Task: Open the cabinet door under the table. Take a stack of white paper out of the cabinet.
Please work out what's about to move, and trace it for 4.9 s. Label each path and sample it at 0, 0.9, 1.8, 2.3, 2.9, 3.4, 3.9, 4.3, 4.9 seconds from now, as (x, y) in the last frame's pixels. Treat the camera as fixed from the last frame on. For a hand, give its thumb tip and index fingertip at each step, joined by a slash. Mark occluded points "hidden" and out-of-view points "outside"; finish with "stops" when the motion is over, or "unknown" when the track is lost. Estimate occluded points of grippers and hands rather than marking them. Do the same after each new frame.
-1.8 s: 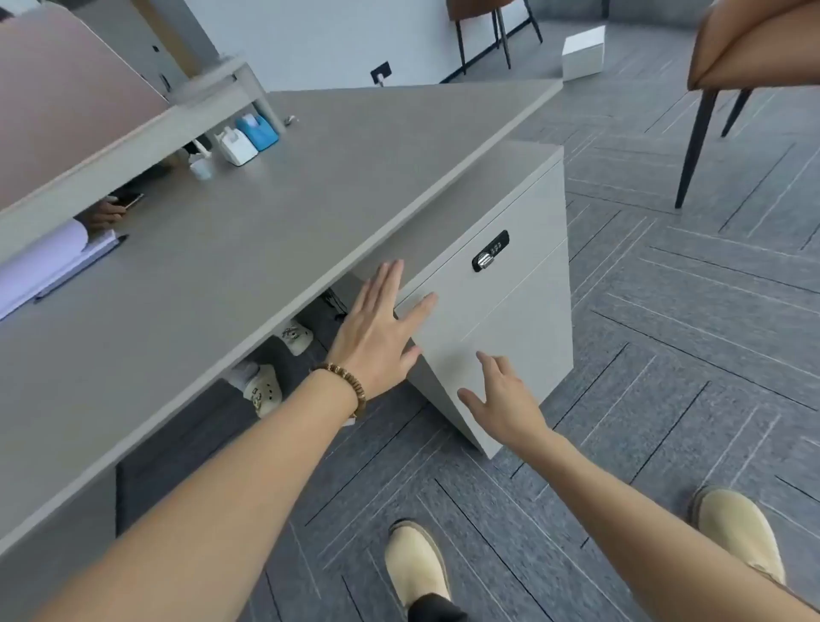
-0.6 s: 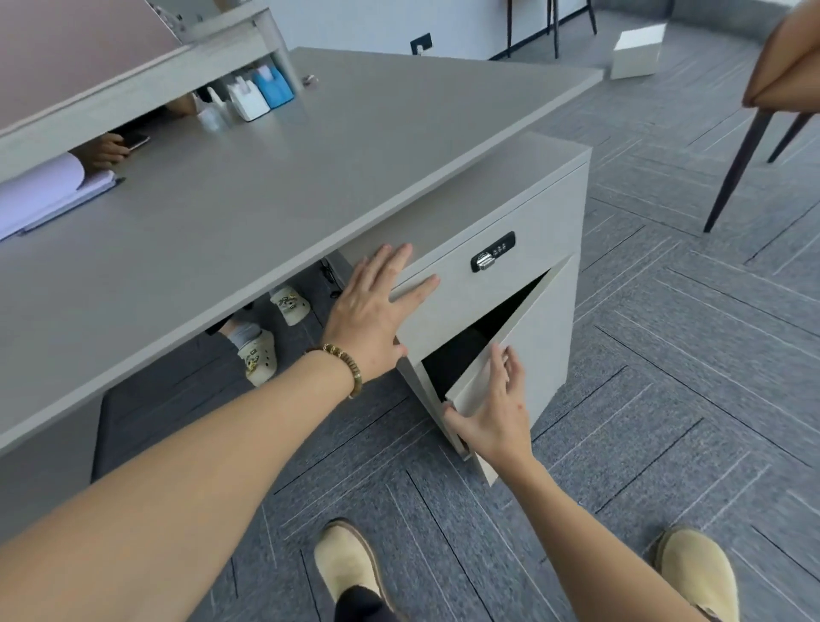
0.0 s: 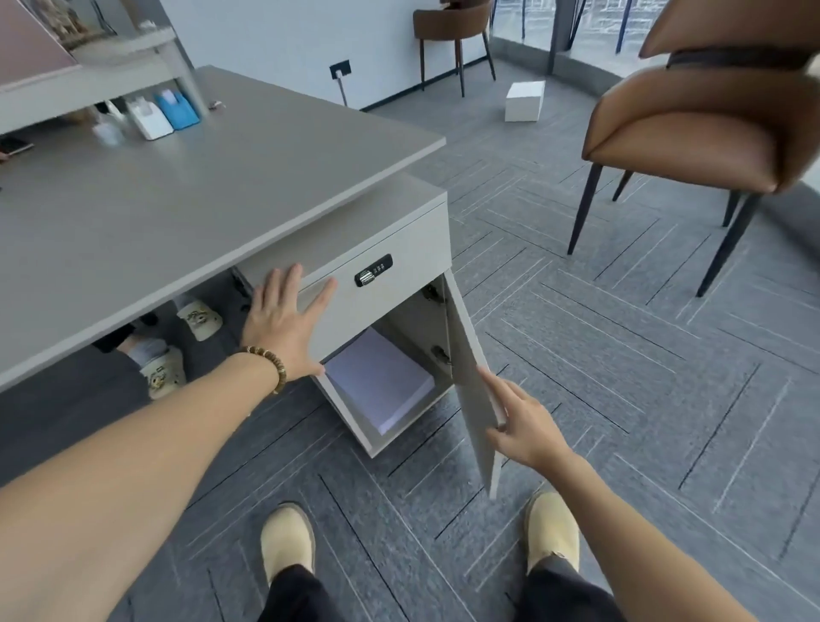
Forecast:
grey cabinet door: (474, 382) (514, 350) (463, 355) stops
stack of white paper: (378, 378) (378, 378) (378, 378) (377, 371) (381, 377) (392, 395) (394, 397) (400, 405) (407, 412)
left hand: (330, 369)/(329, 271) (357, 359)/(331, 291) (401, 406)/(365, 390) (403, 410)/(361, 399) (408, 412)/(367, 410) (406, 429)/(371, 431) (394, 428)/(387, 429) (399, 434)/(385, 433) (394, 451)/(383, 439)
right hand: (490, 432)/(475, 368) (462, 335)/(491, 296) (420, 383)/(427, 362) (414, 391)/(420, 367) (418, 399)/(427, 376) (428, 406)/(439, 394) (423, 406)/(432, 397) (435, 414)/(436, 406) (464, 424)/(461, 416)

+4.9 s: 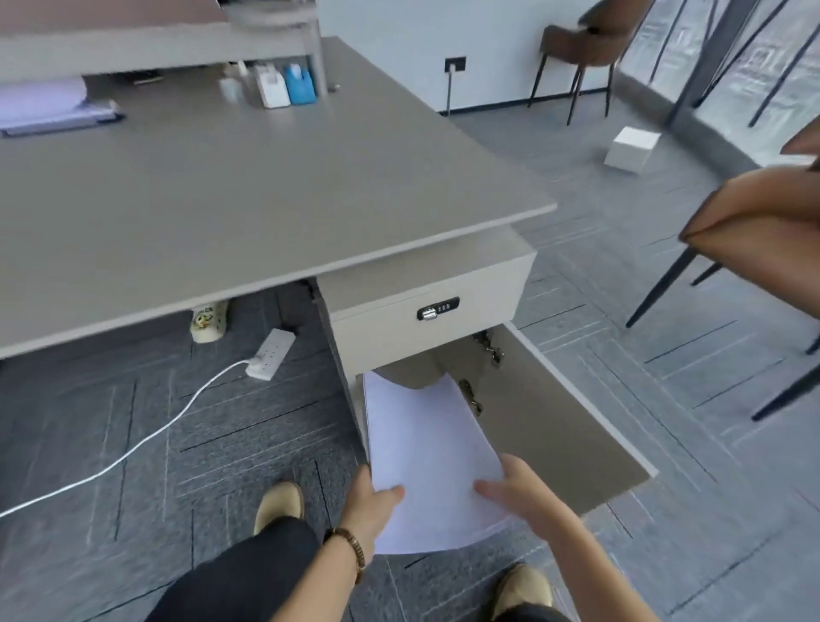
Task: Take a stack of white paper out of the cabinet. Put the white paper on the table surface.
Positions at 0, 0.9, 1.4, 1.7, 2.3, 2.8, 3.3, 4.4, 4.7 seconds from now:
stack of white paper: (429, 464) (346, 280) (190, 89) (191, 105) (185, 35) (208, 72) (208, 74) (318, 109) (350, 115)
left hand: (403, 493)/(395, 476) (173, 393)/(173, 262) (80, 135)/(86, 92) (97, 104)/(132, 120) (134, 83)/(125, 69) (167, 127)/(157, 113) (160, 103)/(146, 90) (307, 132)/(278, 117) (334, 143)/(317, 126)
right hand: (479, 493)/(477, 480) (540, 250)/(532, 261) (284, 66)/(311, 43) (260, 101)/(279, 82) (267, 75)/(258, 32) (284, 119)/(281, 77) (255, 64)/(280, 53) (362, 121)/(375, 96) (389, 125)/(396, 98)

